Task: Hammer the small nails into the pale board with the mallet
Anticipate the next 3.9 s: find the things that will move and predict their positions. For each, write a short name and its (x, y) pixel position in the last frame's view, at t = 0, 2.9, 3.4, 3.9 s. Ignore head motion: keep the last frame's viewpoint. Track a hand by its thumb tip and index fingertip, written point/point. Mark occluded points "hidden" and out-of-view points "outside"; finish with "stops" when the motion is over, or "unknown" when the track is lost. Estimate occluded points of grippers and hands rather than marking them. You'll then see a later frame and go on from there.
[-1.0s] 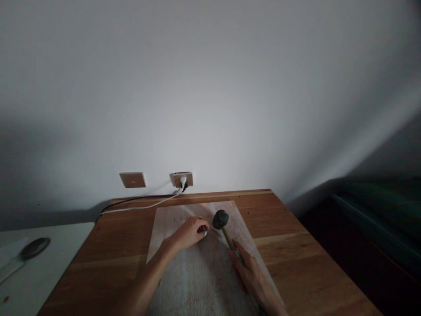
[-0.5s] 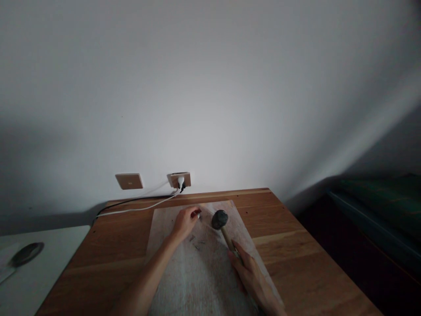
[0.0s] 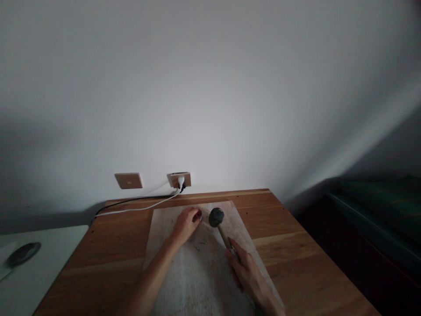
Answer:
left hand: (196, 219)/(201, 216) (189, 217)/(194, 216) stops

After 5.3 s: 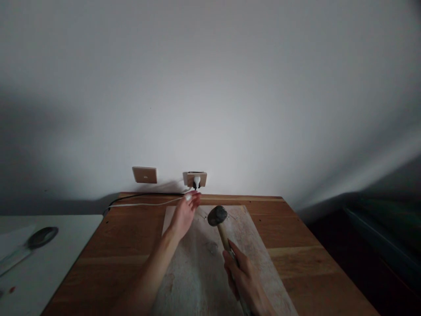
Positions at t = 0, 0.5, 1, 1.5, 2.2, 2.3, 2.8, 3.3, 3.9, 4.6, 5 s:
black rubber mallet with wooden handle: (222, 230) (215, 236) (239, 238) (236, 240) (233, 243) (233, 243) (210, 223) (209, 224) (210, 226) (232, 242) (230, 242)
small nail: (205, 241) (205, 241) (204, 235) (203, 230) (199, 217) (200, 217) (198, 217) (197, 217) (198, 217) hidden hidden
small nail: (214, 245) (214, 245) (214, 245) (214, 245) (214, 245) (214, 245) hidden hidden hidden (214, 238) (189, 215)
left hand: (191, 200)/(197, 195) (185, 195)/(190, 193) (209, 228)/(211, 229) (199, 232)/(203, 233) (194, 220)/(201, 219) (195, 221)/(200, 220) (193, 221)/(200, 213) (192, 220)/(200, 208) (193, 221)/(200, 209) (209, 238)/(214, 239) (187, 219)/(193, 217)
right hand: (222, 249)/(221, 241) (216, 257)/(216, 248) (242, 264)/(241, 254) unknown

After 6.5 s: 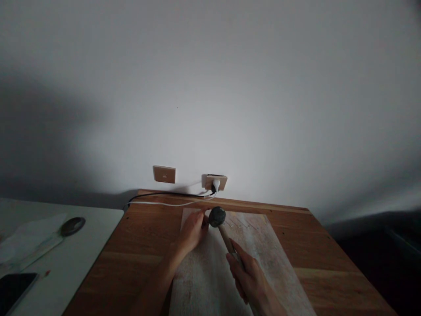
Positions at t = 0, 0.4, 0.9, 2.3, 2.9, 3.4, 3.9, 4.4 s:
black rubber mallet with wooden handle: (222, 230) (220, 230) (245, 246) (247, 248) (246, 248) (243, 247) (215, 228) hidden
small nail: hidden hidden (229, 255) (228, 255) (203, 220) (204, 222) (201, 218) (199, 219)
left hand: (203, 225)/(211, 210) (204, 224)/(212, 212) (227, 267)/(232, 266) (222, 258)/(227, 259) (199, 223)/(205, 224) (199, 224)/(205, 225) (197, 225)/(205, 219) (196, 225)/(206, 211)
right hand: (226, 250)/(225, 240) (224, 250)/(224, 241) (252, 272)/(250, 263) (252, 274)/(250, 264) (254, 273)/(253, 264) (255, 279)/(251, 265) (218, 250)/(217, 239) unknown

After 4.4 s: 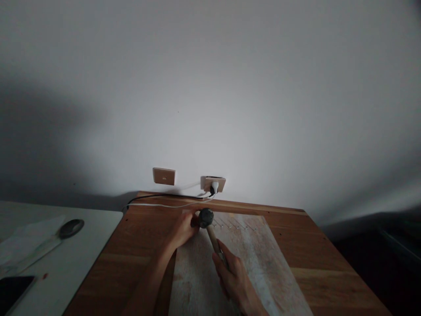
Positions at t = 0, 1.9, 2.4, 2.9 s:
black rubber mallet with wooden handle: hidden (261, 274) (297, 278) (339, 282)
pale wooden board: (230, 269) (230, 269) (266, 284) (314, 291)
left hand: (195, 227)/(205, 213) (180, 262)/(178, 246) (215, 278)/(213, 257) (254, 273)/(259, 268)

